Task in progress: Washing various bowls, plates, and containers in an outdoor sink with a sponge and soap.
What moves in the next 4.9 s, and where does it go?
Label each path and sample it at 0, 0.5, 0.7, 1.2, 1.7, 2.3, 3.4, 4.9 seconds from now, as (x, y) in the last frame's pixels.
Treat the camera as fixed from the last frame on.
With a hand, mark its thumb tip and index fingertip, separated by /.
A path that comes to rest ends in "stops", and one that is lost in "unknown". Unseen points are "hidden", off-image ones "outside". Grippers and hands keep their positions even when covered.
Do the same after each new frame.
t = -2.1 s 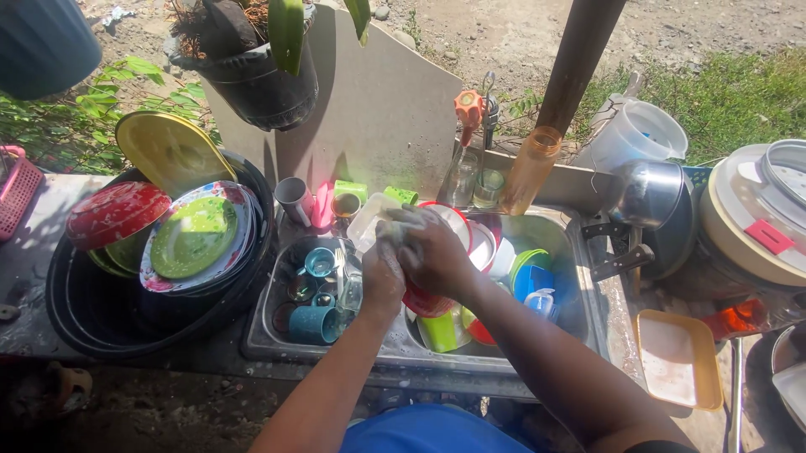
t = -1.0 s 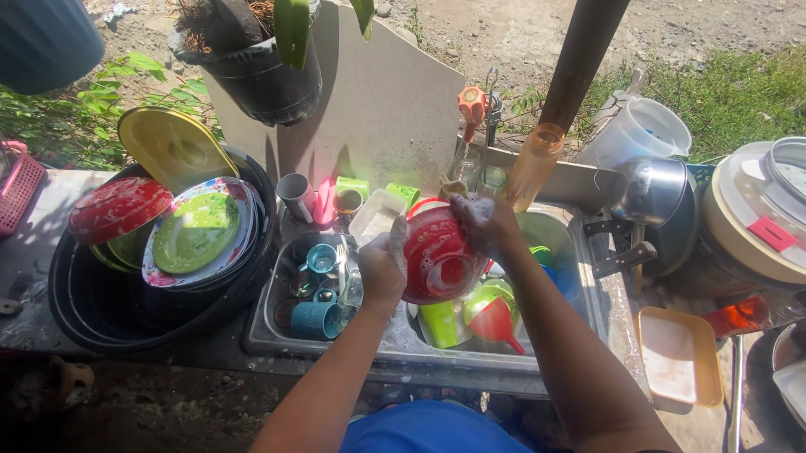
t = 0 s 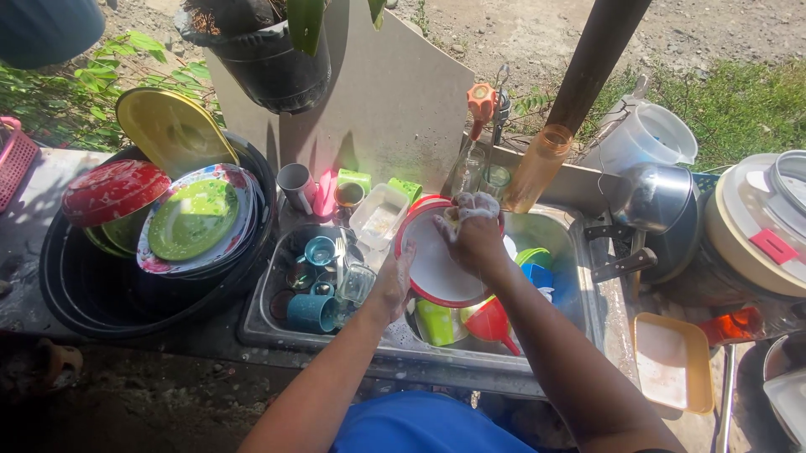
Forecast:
red bowl with white inside: (443, 258) (436, 242) (428, 254) (439, 254) (415, 252) (414, 281) (434, 270) (406, 262)
yellow soapy sponge: (456, 216) (411, 250) (433, 232) (405, 255) (405, 270) (432, 279) (428, 237) (404, 283)
left hand: (412, 251)/(419, 241) (396, 236)/(401, 223) (395, 243)/(403, 233) (398, 249)/(393, 228) (376, 247)/(385, 238) (380, 276)/(384, 261) (397, 287)/(399, 257) (368, 253)/(379, 249)
right hand: (433, 224)/(443, 215) (416, 259)/(407, 243) (434, 249)/(429, 241) (409, 265)/(406, 254) (417, 270)/(414, 257) (438, 252)/(444, 240) (417, 252)/(408, 240) (425, 316)/(404, 285)

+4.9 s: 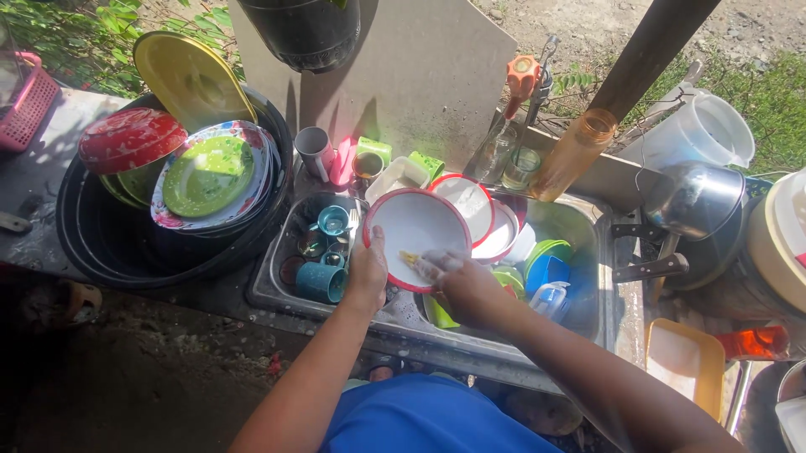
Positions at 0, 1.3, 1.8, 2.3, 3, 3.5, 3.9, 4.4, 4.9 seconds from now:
red bowl with white inside: (417, 239) (392, 237) (199, 175) (90, 198) (143, 173) (138, 177) stops
red bowl with white inside: (463, 208) (463, 208) (463, 208) (463, 208) (463, 208) (463, 208) (455, 206) (480, 201) (476, 266)
yellow soapy sponge: (413, 262) (405, 262) (371, 260) (342, 258) (324, 275) (470, 296) (544, 343) (675, 359) (670, 341)
left hand: (379, 226)/(390, 223) (355, 244)/(365, 238) (125, 192)/(121, 161) (61, 226)/(9, 184) (139, 162)/(95, 165) (323, 236)/(326, 232) (435, 220)/(420, 213) (454, 205)/(454, 183) (435, 272)/(432, 253)
right hand: (432, 298)/(413, 264) (407, 269)/(402, 261) (262, 212)/(245, 198) (352, 260)/(350, 252) (328, 282)/(328, 272) (467, 290)/(469, 284) (541, 340)/(548, 329) (665, 360)/(680, 358) (669, 340)/(670, 339)

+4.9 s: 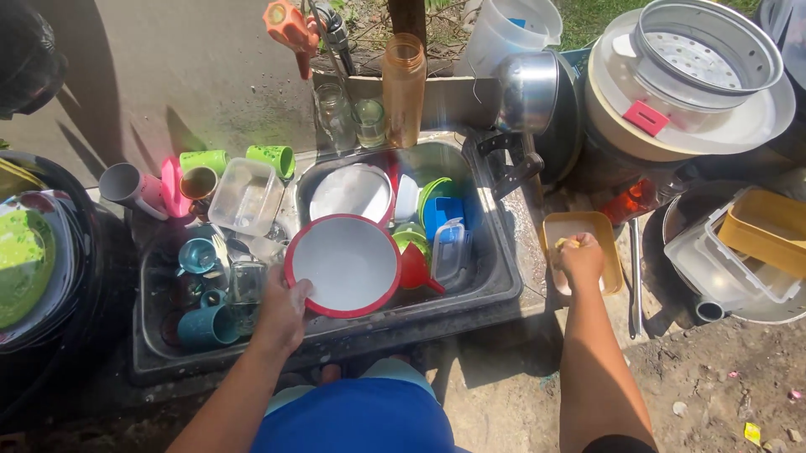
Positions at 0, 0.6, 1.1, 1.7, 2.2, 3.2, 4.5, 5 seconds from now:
red bowl with white inside: (343, 266) (304, 236) (286, 257) (278, 259) (245, 259) (243, 268) (206, 241) (208, 248)
yellow soapy sponge: (570, 243) (326, 247) (274, 226) (277, 218) (274, 277) (323, 237) hidden (235, 240)
left hand: (311, 285)/(303, 265) (273, 231)/(286, 228) (258, 246)/(267, 233) (247, 247)/(262, 229) (204, 243)/(239, 232) (198, 260)/(172, 224) (178, 240)/(220, 240) (147, 227)/(185, 213)
right hand: (568, 243)/(569, 241) (325, 255)/(328, 234) (274, 239)/(281, 226) (283, 234)/(292, 222) (268, 289)/(275, 269) (301, 243)/(312, 215) (189, 253)/(179, 221) (242, 255)/(232, 227)

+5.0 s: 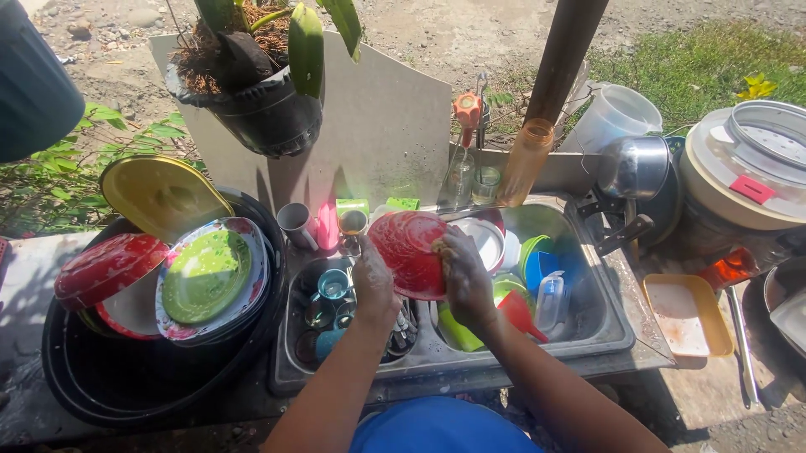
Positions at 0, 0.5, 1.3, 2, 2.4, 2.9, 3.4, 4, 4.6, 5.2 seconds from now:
red bowl with white inside: (411, 254) (427, 261) (417, 282) (416, 253) (421, 251) (418, 224) (419, 267) (369, 275) (371, 284) (377, 292)
yellow soapy sponge: (442, 247) (462, 215) (393, 218) hidden hidden hidden hidden (376, 297) (355, 294) (353, 281)
left hand: (361, 236)/(388, 228) (370, 237)/(399, 233) (402, 249)/(416, 264) (377, 261)/(400, 270) (371, 238)/(393, 248) (346, 239)/(381, 212) (396, 275)/(391, 255) (329, 275)/(335, 266) (332, 282)/(338, 274) (342, 285)/(343, 270)
right hand: (446, 259)/(441, 236) (466, 231)/(456, 217) (409, 248)/(396, 226) (447, 230)/(430, 226) (455, 202)/(448, 203) (469, 215)/(459, 208) (411, 238)/(419, 240) (380, 292)/(369, 284) (357, 301)/(350, 288) (351, 287)/(348, 275)

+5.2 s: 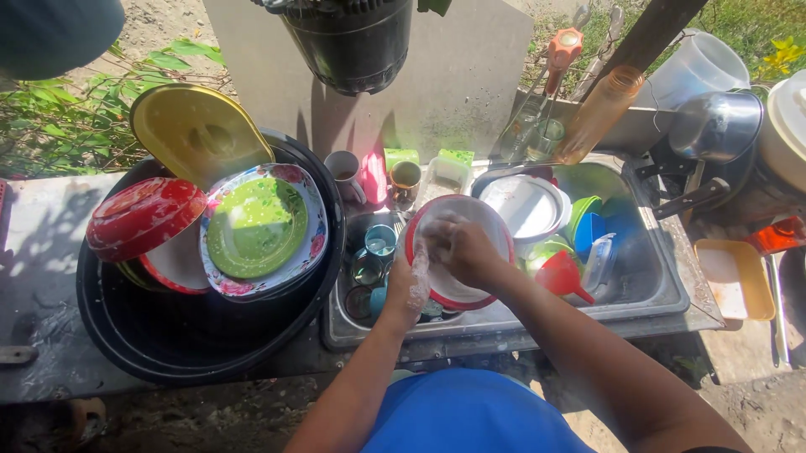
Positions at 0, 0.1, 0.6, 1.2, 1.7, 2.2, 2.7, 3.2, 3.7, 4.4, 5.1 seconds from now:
red bowl with white inside: (458, 252) (438, 250) (460, 260) (465, 280) (470, 295) (401, 280) (163, 278) (176, 257) (171, 251) (179, 252) (179, 252)
yellow soapy sponge: (437, 239) (439, 268) (433, 239) (491, 255) (459, 314) (407, 307) (349, 299) (364, 299) (404, 295) (635, 319) (662, 350)
left hand: (423, 243)/(417, 227) (400, 236)/(403, 222) (420, 251)/(423, 234) (438, 275)/(438, 261) (438, 296)/(440, 282) (361, 285)/(353, 262) (164, 326)/(111, 291) (201, 269)/(155, 262) (173, 235)/(114, 249) (504, 312)/(498, 305) (524, 204)/(503, 209)
right hand: (436, 245)/(430, 233) (440, 271)/(435, 259) (429, 249)/(426, 232) (476, 274)/(478, 264) (464, 322)/(459, 300) (421, 301)/(415, 291) (355, 308)/(344, 290) (371, 311)/(363, 291) (407, 305)/(403, 289) (639, 323)/(637, 301) (669, 354)/(668, 337)

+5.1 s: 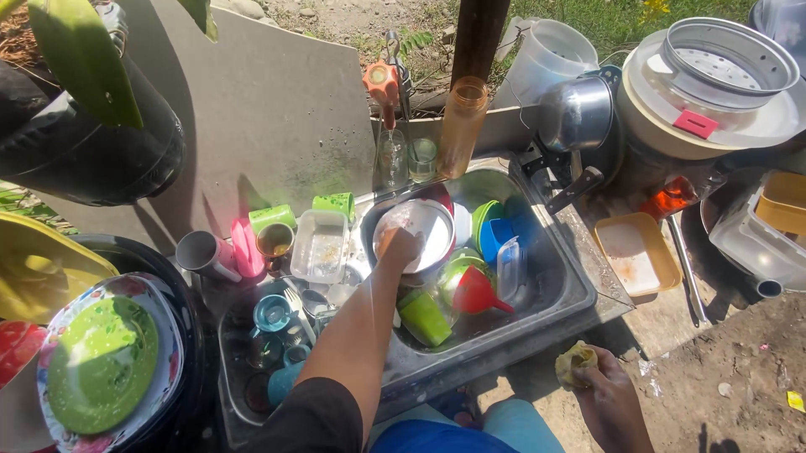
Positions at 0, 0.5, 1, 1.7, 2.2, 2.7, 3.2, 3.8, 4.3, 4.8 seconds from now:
yellow soapy sponge: (576, 365) (547, 309) (597, 290) (615, 228) hidden hidden hidden hidden (419, 256) (391, 269)
small white plate: (417, 234) (419, 226) (443, 207) (471, 268) (474, 255) (443, 281) (369, 285) (385, 276) (403, 288) (420, 286)
left hand: (421, 233)/(404, 241) (418, 213)/(410, 225) (431, 205)/(432, 207) (440, 268)/(440, 258) (441, 265)/(443, 251) (399, 275)/(412, 259) (324, 286)/(349, 265) (334, 287)/(360, 274) (359, 301)/(374, 279) (371, 290)/(389, 267)
right hand: (581, 369)/(579, 348) (551, 315)/(549, 296) (602, 289)/(595, 275) (618, 223)/(612, 225) (456, 269)/(441, 232) (406, 255)/(386, 230) (385, 279)/(369, 240) (368, 319)/(343, 289) (398, 266)/(403, 248) (392, 279)/(392, 262)

